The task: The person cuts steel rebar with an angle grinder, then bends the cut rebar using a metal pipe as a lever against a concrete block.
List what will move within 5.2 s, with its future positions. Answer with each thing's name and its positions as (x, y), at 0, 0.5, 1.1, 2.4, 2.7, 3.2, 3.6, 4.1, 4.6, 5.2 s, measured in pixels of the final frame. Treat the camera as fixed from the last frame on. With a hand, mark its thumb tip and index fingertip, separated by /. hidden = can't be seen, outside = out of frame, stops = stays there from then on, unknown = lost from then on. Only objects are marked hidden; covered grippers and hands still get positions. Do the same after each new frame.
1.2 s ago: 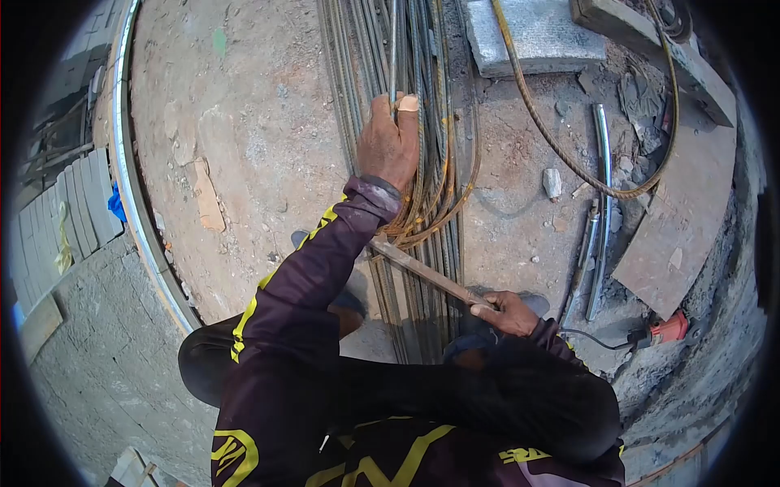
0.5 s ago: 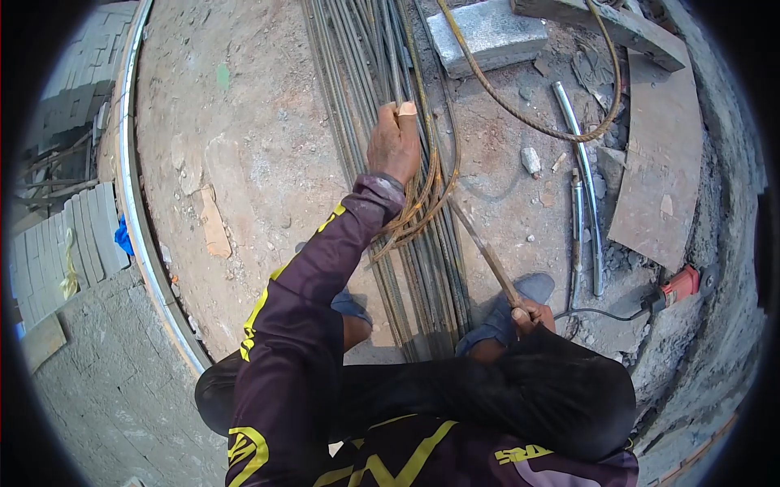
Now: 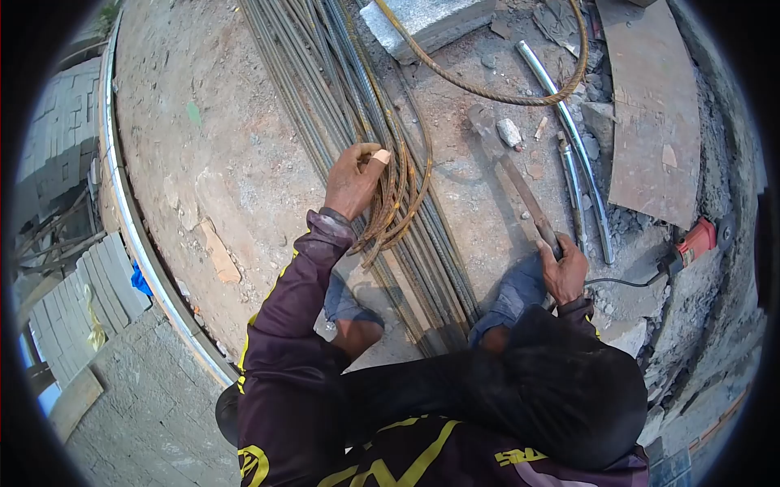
rusty metal bending lever: (528, 200) (526, 171) (529, 177) (527, 190) stops
long U-bent rusty rebar: (536, 102) (536, 102) (536, 102) (536, 102) (539, 104) (532, 104) (540, 102) (543, 104) (546, 104) (574, 192)
weathered wooden beam: outside outside outside outside outside outside outside (648, 34) stops
left hand: (386, 155)/(374, 150) (339, 183)/(336, 171) (374, 162)/(362, 138) (504, 120)/(495, 67) (528, 126)/(488, 111) (535, 120)/(493, 114) (543, 121)/(485, 117) (552, 113)/(490, 114) (556, 116)/(493, 113) (571, 211)/(530, 200)
right hand: (544, 244)/(553, 237) (541, 221)/(551, 205) (528, 233)/(552, 205) (599, 110)/(580, 90) (597, 64)/(565, 49) outside (631, 19)/outside (671, 59)/(665, 27) (574, 16)/(554, 14) (609, 117)/(592, 113)

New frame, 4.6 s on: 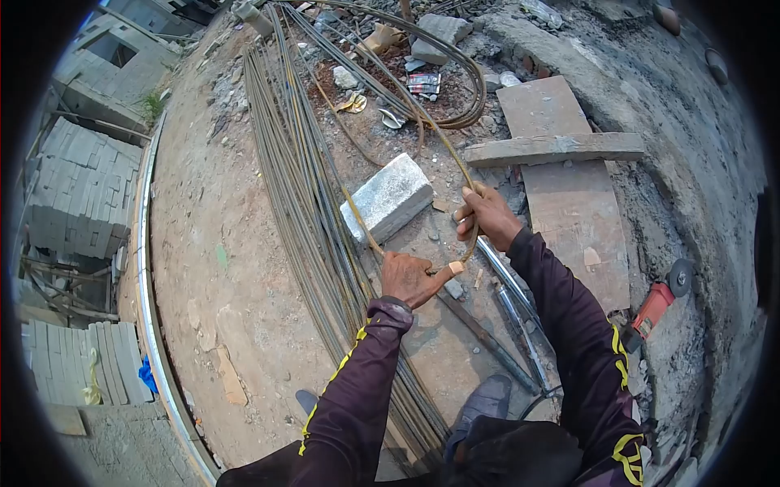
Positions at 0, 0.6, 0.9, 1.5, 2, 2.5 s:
long U-bent rusty rebar: (448, 268) (478, 323) (465, 338) (466, 329) (470, 332) (473, 334)
left hand: (461, 273)/(423, 280) (486, 337)/(457, 336) (471, 344)/(440, 343) (471, 341)/(451, 337) (477, 349)/(458, 333) (476, 351)/(458, 339)
right hand: (467, 189)/(460, 189) (507, 257)/(497, 258) (497, 266)/(487, 266) (501, 270)/(492, 272) (659, 325)/(668, 325) (484, 349)/(492, 335)

